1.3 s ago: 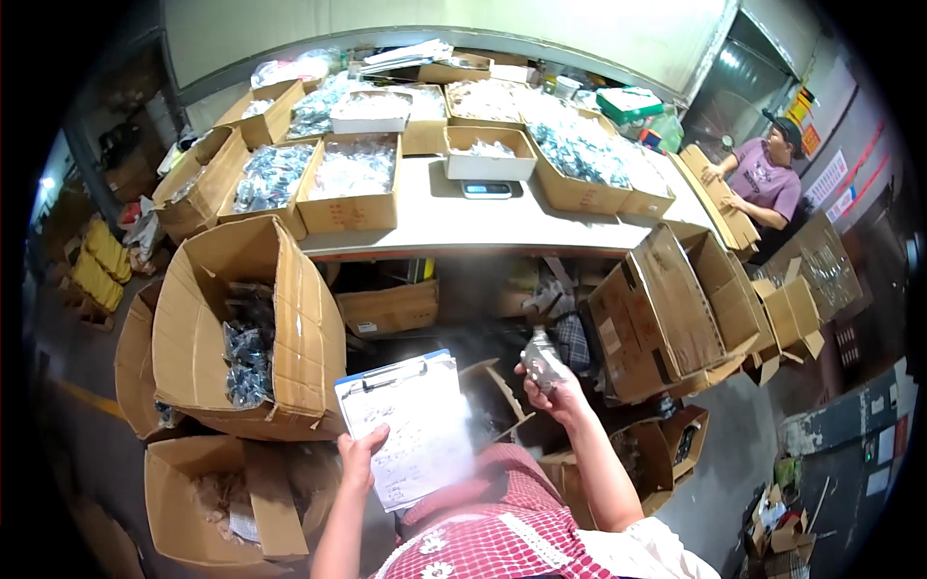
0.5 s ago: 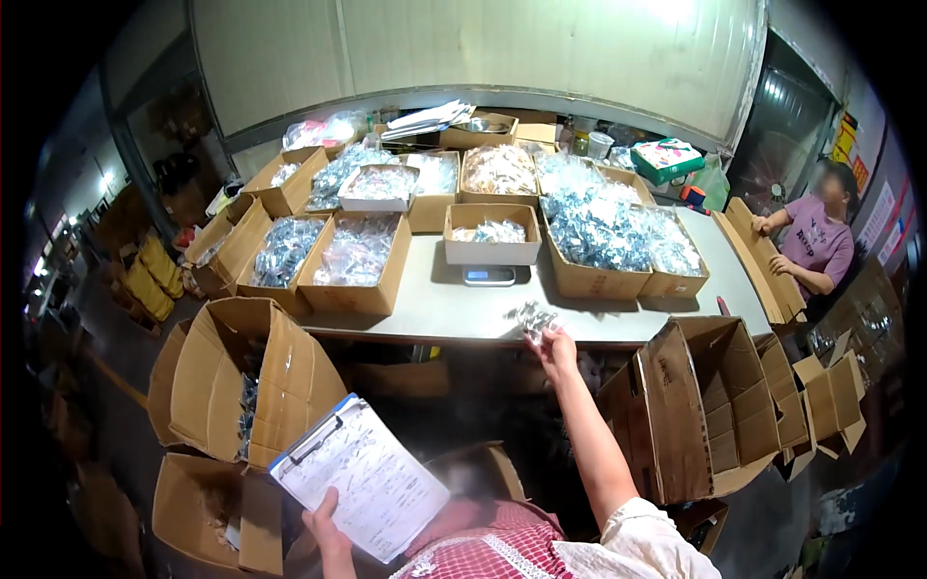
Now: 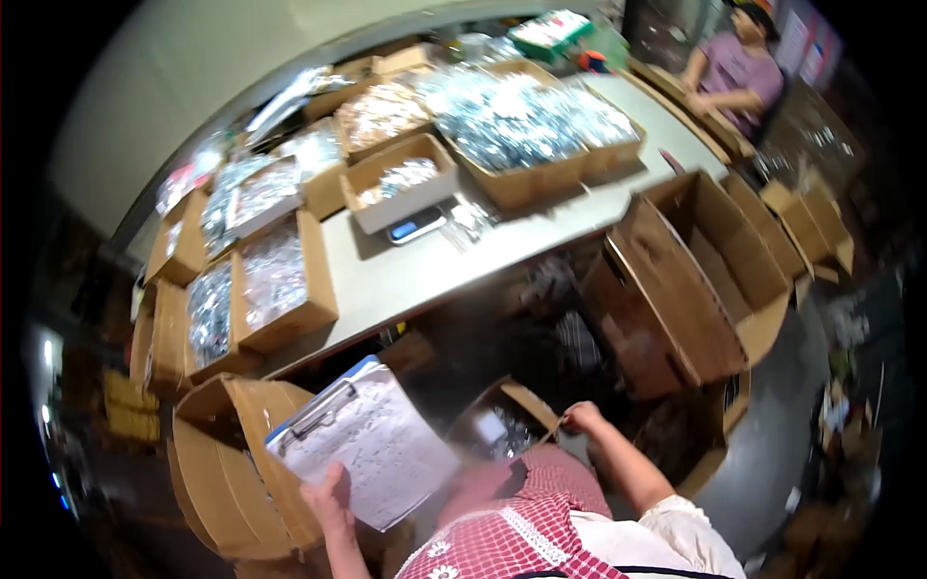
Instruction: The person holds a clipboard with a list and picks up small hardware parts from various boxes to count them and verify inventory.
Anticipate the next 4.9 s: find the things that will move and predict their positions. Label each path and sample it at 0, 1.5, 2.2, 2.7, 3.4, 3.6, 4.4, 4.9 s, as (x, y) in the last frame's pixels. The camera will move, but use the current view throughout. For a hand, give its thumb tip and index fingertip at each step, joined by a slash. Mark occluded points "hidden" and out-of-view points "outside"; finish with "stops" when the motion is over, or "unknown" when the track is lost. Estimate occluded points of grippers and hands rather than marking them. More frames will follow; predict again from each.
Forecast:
blue clipboard with paper list: (362, 444) (427, 501) (406, 356) (412, 290) (422, 274) stops
small open cardboard box of bagged casters: (503, 427) (536, 475) (552, 494) (538, 487) (548, 519) (560, 540) (720, 443) (726, 414)
left hand: (342, 467)/(323, 452) (388, 500)/(380, 479) (363, 352)/(364, 336) (381, 306)/(383, 296) (509, 465)/(506, 436) (561, 468)/(551, 457) (737, 383)/(734, 379) (743, 355)/(738, 344)
right hand: (566, 413)/(562, 414) (542, 512)/(536, 518) (564, 540)/(554, 547) (550, 531)/(545, 535) (555, 571)/(551, 574) outside (703, 497)/(694, 504) (728, 457)/(717, 466)

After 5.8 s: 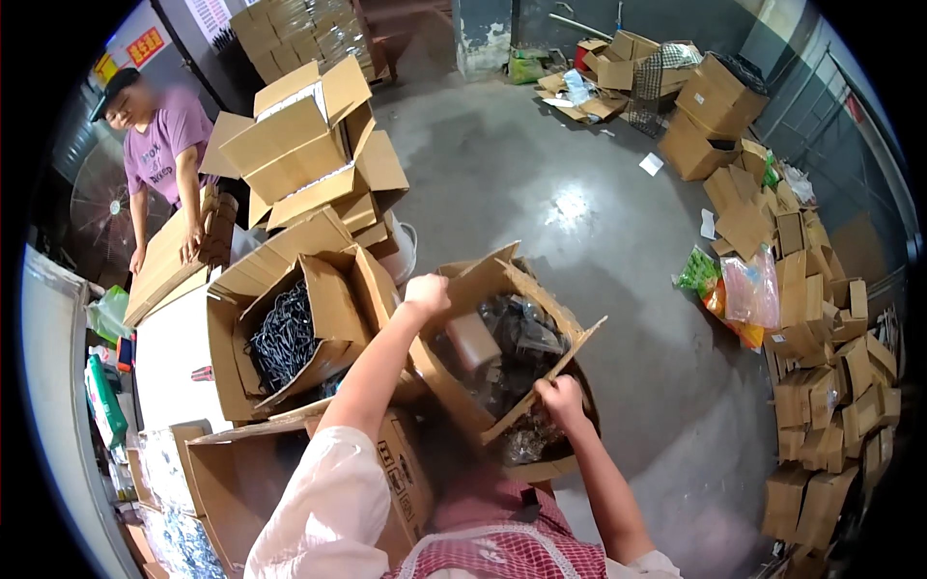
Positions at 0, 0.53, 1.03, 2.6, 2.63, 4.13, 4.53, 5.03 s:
left hand: (441, 296)/(440, 291) (430, 306)/(427, 301) (423, 368)/(413, 363) (473, 414)/(444, 407) (474, 427)/(447, 419) outside outside outside
right hand: (538, 384)/(541, 400) (540, 378)/(541, 393) (551, 358)/(552, 367) (524, 378)/(517, 358) (526, 387)/(519, 370) outside outside outside

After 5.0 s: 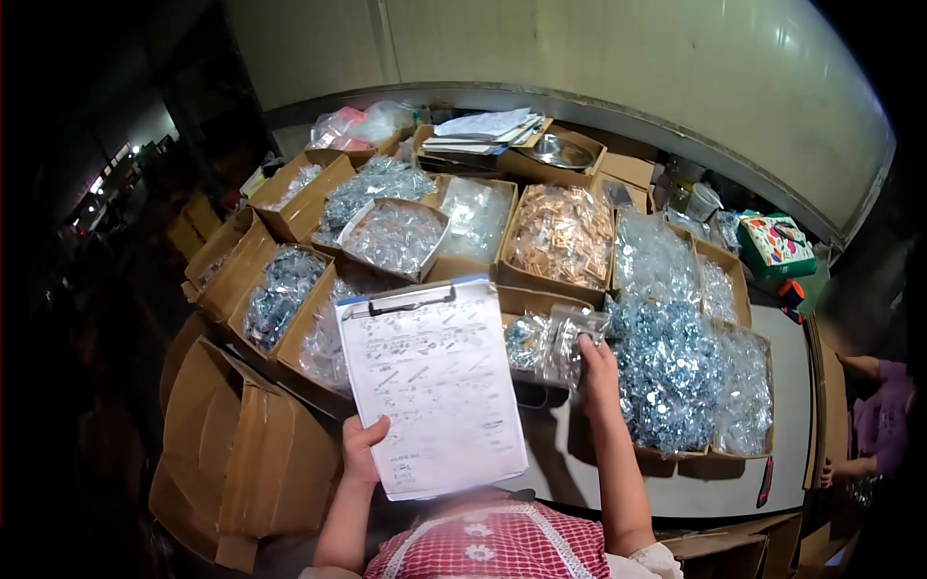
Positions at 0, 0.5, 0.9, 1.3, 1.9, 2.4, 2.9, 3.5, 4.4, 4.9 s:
blue clipboard with paper list: (430, 388) (416, 349) (424, 337) (440, 328) (523, 297) (584, 261) (557, 291) (513, 355) (405, 333) (493, 307)
tiny clear packet of hardware: hidden hidden hidden hidden hidden (710, 306) (742, 303) (673, 262) hidden hidden
left hand: (384, 420)/(398, 405) (406, 403)/(421, 394) (414, 402)/(429, 392) (421, 402)/(435, 388) (437, 336)/(443, 326) (438, 348)/(436, 337) (445, 356)/(447, 345) (442, 371)/(445, 357) (315, 288)/(322, 286) (244, 261)/(237, 259)
right hand: (583, 339)/(575, 331) (516, 355)/(519, 336) (497, 360)/(525, 336) (506, 356)/(532, 340) (673, 284)/(684, 270) (717, 299)/(716, 298) (748, 294)/(748, 294) (667, 254)/(664, 250) (488, 313)/(491, 292) (543, 312)/(564, 294)

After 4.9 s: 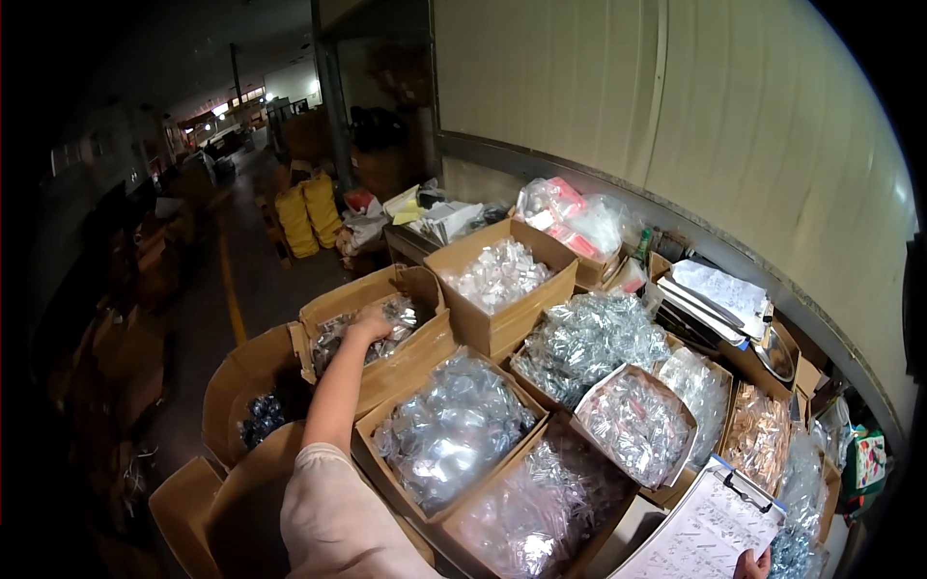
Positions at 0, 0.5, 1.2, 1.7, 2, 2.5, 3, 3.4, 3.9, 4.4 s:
blue clipboard with paper list: (705, 536) (679, 562) outside outside outside outside outside outside outside outside
small clear bag of metal fittings: (387, 318) (441, 344) hidden hidden hidden hidden hidden hidden hidden hidden
left hand: (390, 328)/(378, 318) (445, 323)/(465, 320) (700, 553)/(710, 542) (733, 524)/(738, 526) (719, 536)/(716, 554) outside/(688, 573) outside outside/(674, 578) outside outside
right hand: (745, 554)/(757, 534) (738, 568)/(750, 543) outside outside outside outside outside outside outside outside

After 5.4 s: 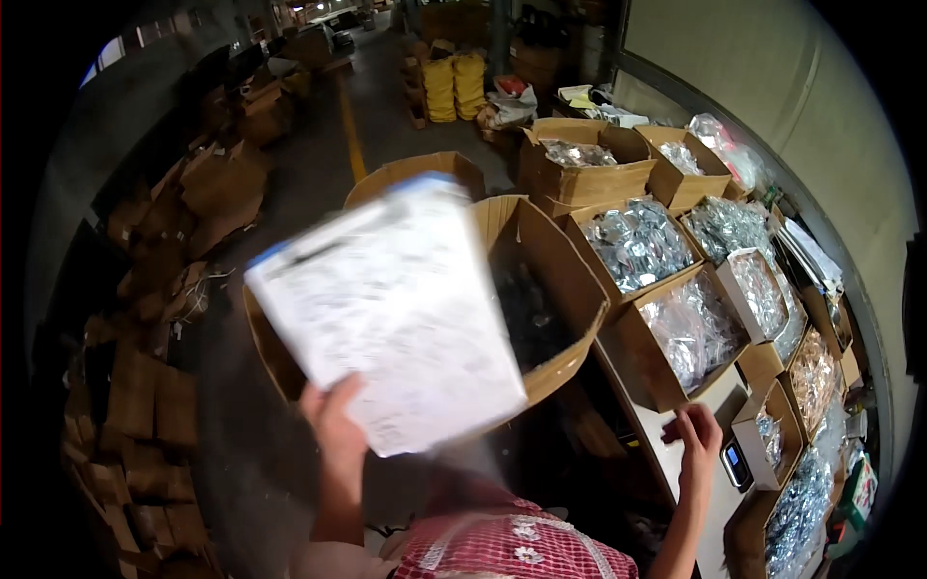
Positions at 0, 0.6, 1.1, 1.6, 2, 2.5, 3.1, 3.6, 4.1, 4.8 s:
blue clipboard with paper list: (388, 316) (280, 354) (286, 313) (311, 300) (349, 305) (471, 319) (498, 283) (514, 297) (513, 299) (507, 277)
clear bag of dark round parts: hidden (487, 314) (453, 301) (532, 324) (638, 395) (685, 430) (716, 453) stops
left hand: (354, 381)/(349, 354) (250, 386)/(255, 384) (260, 373)/(254, 344) (258, 333)/(281, 312) (279, 336)/(302, 310) (416, 329)/(431, 312) (407, 197)/(419, 201) (407, 279)/(405, 271) (403, 301)/(402, 296) (423, 216)/(424, 219)
right hand: (682, 413)/(679, 414) (497, 328)/(504, 318) (464, 314)/(459, 313) (537, 372)/(540, 325) (641, 424)/(643, 393) (698, 444)/(716, 432) (526, 292)/(548, 288) (530, 309)/(557, 304) (528, 310)/(554, 313) (524, 300)/(549, 298)

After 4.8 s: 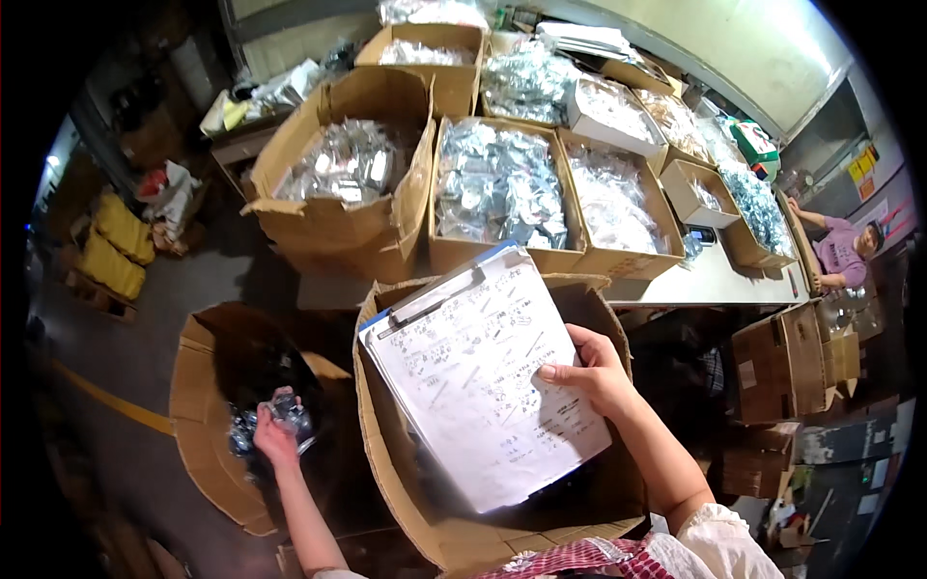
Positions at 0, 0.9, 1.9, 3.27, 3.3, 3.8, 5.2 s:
blue clipboard with paper list: (482, 376) (743, 441) (766, 382) (770, 372) (770, 369) (754, 322) (725, 319)
clear bag of black and silver casters: (288, 420) (644, 377) (682, 239) stops
clear bag of casters with square plates: hidden hidden hidden (833, 427) (838, 421) (778, 334) (728, 243)
left hand: (267, 406)/(273, 408) (699, 366)/(688, 361) (764, 371)/(758, 364) (775, 371)/(764, 361) (774, 370)/(763, 359) (747, 331)/(737, 322) (727, 344)/(712, 331)
right hand: (543, 376)/(536, 339) (764, 448)/(761, 431) (781, 436)/(776, 435) (831, 452)/(831, 433) (835, 449)/(835, 427) (795, 310)/(791, 313) (737, 317)/(735, 299)

